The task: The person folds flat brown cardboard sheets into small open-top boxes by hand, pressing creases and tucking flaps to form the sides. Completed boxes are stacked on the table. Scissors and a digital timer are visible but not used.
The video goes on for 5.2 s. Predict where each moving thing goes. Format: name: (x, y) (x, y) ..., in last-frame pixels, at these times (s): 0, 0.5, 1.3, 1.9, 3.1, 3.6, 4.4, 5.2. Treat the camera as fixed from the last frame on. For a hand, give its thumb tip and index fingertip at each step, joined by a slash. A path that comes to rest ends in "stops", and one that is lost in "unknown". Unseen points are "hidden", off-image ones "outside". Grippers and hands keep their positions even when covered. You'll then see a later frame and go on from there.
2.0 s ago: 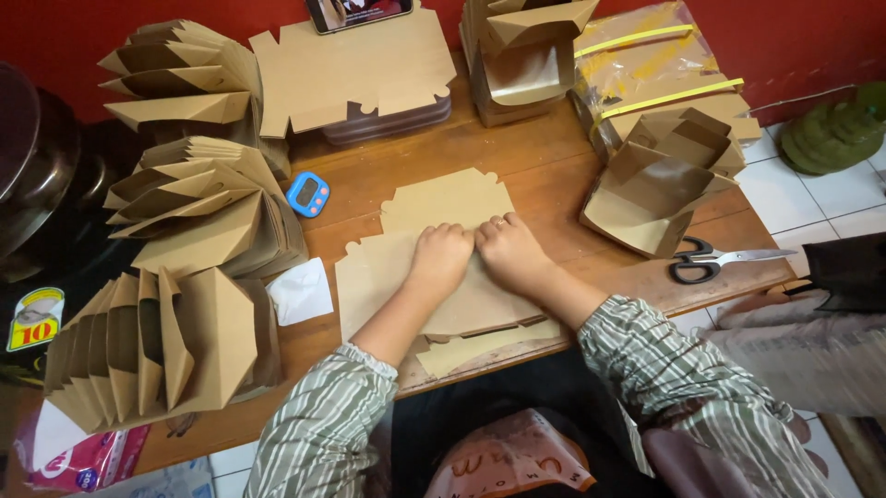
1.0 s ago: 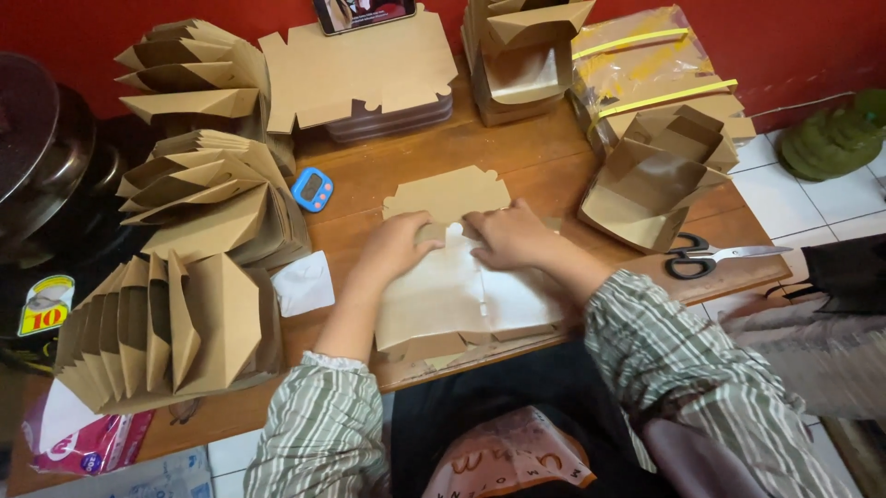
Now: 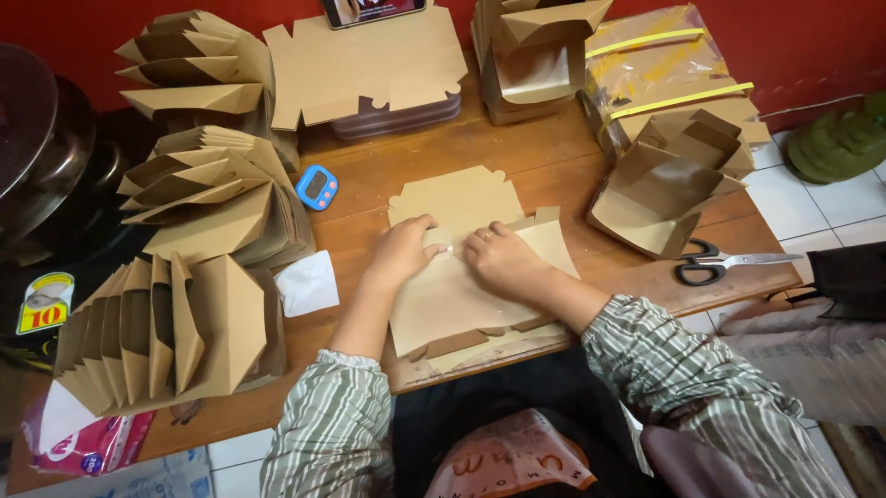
brown cardboard box blank: (473, 284) (478, 288) (484, 291) (484, 281) (470, 269) (481, 276) (481, 271) (482, 241)
left hand: (440, 249)/(436, 229) (436, 260)/(441, 241) (424, 299)/(443, 268) (410, 272)/(410, 254) (401, 272)/(398, 276) (396, 295)/(401, 264) (415, 295)/(413, 264) (379, 295)/(329, 261)
right hand: (474, 259)/(472, 256) (462, 255)/(457, 249) (463, 282)/(460, 271) (447, 260)/(455, 251) (454, 248)/(449, 218) (408, 320)/(409, 259) (424, 305)/(420, 254) (510, 257)/(496, 243)

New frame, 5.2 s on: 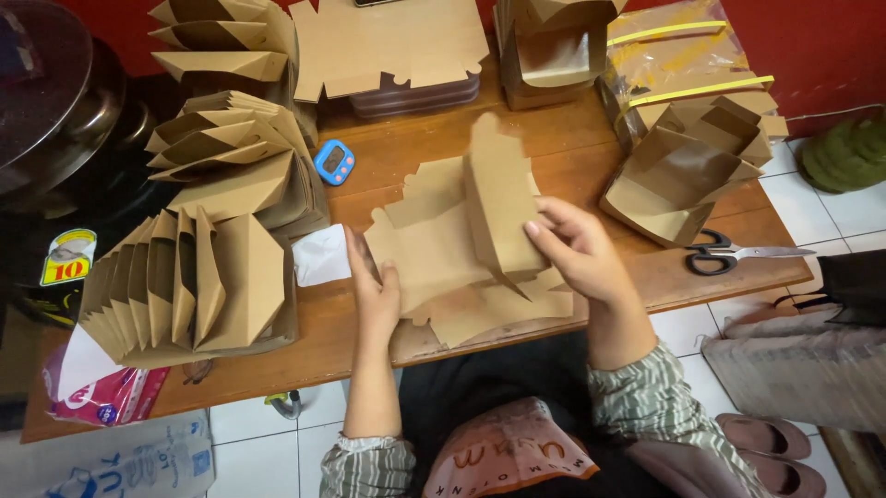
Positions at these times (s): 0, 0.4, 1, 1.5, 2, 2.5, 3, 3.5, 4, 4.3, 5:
brown cardboard box blank: (498, 208) (475, 245) (494, 254) (489, 243) (484, 243) (483, 229) (447, 207) (436, 201) (422, 218) (423, 219) (440, 231)
brown cardboard box blank: (432, 246) (498, 213) stops
left hand: (391, 265)/(344, 228) (475, 278)/(483, 212) (482, 272)/(482, 259) (472, 256)/(470, 237) (470, 256)/(474, 244) (474, 258)/(466, 238) (449, 233)/(444, 220) (462, 253)/(448, 226) (463, 264)/(450, 250) (467, 268)/(458, 255) (495, 294)/(476, 267)
right hand: (525, 224)/(512, 210) (540, 248)/(525, 249) (507, 281)/(512, 253) (504, 257)/(488, 246) (498, 261)/(496, 240) (492, 255)/(496, 229) (458, 296)/(457, 276) (468, 256)/(482, 251) (475, 253)/(489, 253) (475, 260)/(490, 257) (482, 275)/(487, 275)

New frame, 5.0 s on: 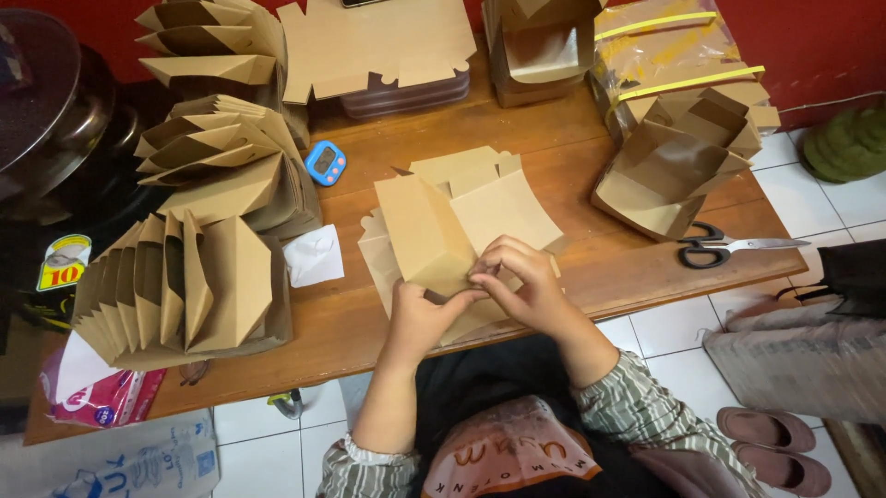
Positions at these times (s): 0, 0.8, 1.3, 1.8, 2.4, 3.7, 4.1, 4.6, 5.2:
brown cardboard box blank: (426, 232) (500, 246) (487, 229) (490, 223) (488, 229) (460, 232) (461, 230) stops
left hand: (483, 294)/(465, 267) (421, 224)/(434, 194) (474, 243)/(461, 236) (479, 258)/(478, 225) (461, 278)/(463, 259) (464, 286)/(466, 281) (464, 281)/(469, 276) (460, 273)/(466, 271) (456, 276)/(457, 275)
right hand: (467, 276)/(473, 276) (502, 230)/(498, 197) (480, 216)/(474, 197) (484, 219)/(468, 206) (498, 210)/(483, 204) (483, 286)/(485, 281) (504, 276)/(486, 269) (496, 279)/(489, 275) (491, 276)/(493, 275)

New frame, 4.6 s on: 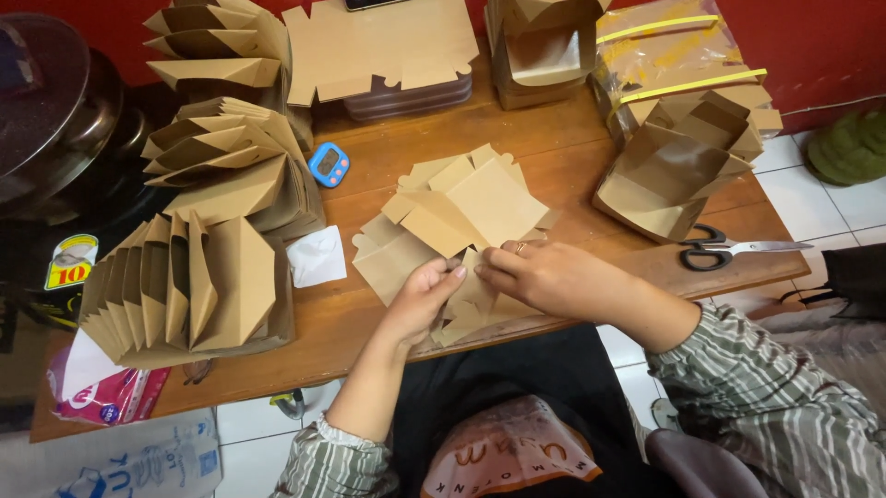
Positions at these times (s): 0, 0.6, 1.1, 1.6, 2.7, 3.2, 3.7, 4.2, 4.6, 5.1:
brown cardboard box blank: (464, 225) (461, 225) (463, 222) (455, 211) (453, 216) (448, 216) stops
left hand: (463, 272)/(469, 270) (459, 275)/(460, 274) (461, 270)/(461, 267) (453, 232)/(451, 230) (467, 240)/(472, 241) (471, 236)/(476, 231) (469, 246)/(470, 244) (474, 243)/(470, 240) (478, 230)/(485, 249) (483, 239)/(485, 237)
right hand: (498, 278)/(492, 274) (494, 275)/(496, 274) (494, 274)/(491, 271) (486, 227)/(494, 225) (494, 236)/(505, 244) (496, 239)/(508, 245) (487, 249)/(503, 258) (500, 231)/(478, 208) (491, 235)/(474, 221) (496, 223)/(480, 218)

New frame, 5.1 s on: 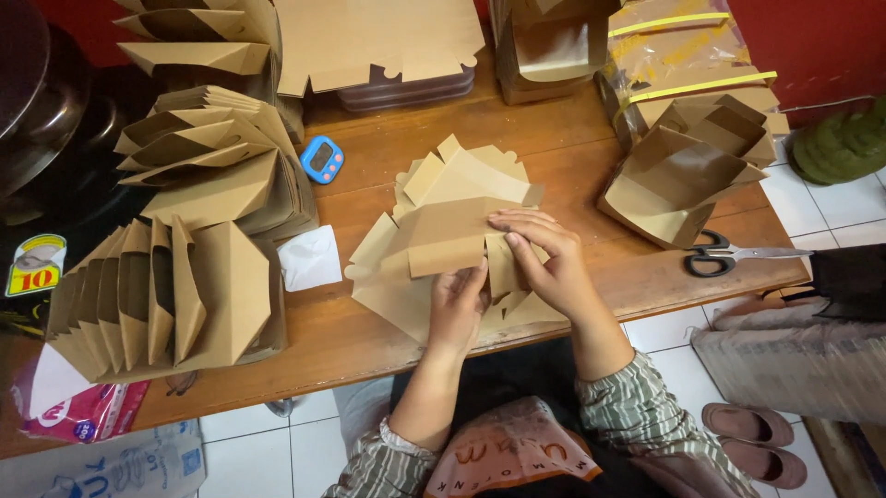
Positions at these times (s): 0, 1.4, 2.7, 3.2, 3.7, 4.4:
brown cardboard box blank: (457, 230) (454, 229) (450, 231) (451, 234) (444, 233) (439, 238)
left hand: (494, 249)/(496, 245) (487, 265)/(494, 261) (492, 261)/(471, 240) (494, 256)/(466, 231) (486, 250)/(465, 234) (485, 257)/(460, 232)
right hand: (508, 232)/(491, 227) (494, 236)/(491, 232) (501, 252)/(515, 260) (503, 248)/(515, 258) (504, 253)/(513, 255) (502, 260)/(511, 264)

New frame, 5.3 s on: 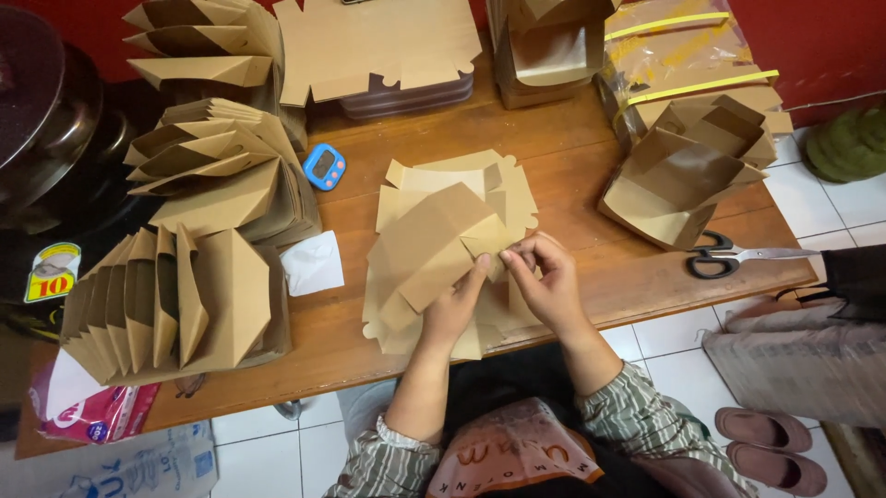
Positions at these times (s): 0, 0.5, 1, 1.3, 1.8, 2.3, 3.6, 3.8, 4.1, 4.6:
left hand: (491, 253)/(473, 232) (490, 251)/(486, 248) (491, 265)/(496, 266) (502, 267)/(483, 249) (497, 292)/(494, 286) (469, 267)/(460, 267) (476, 259)/(479, 259) (475, 262)/(475, 262) (474, 268)/(476, 267) (463, 266)/(459, 261)
right hand: (502, 251)/(509, 255) (508, 254)/(523, 235) (519, 258)/(525, 251) (506, 276)/(515, 256) (496, 251)/(479, 232) (485, 274)/(477, 260) (489, 252)/(497, 254) (486, 255)/(493, 255) (488, 256)/(493, 255) (485, 264)/(487, 261)

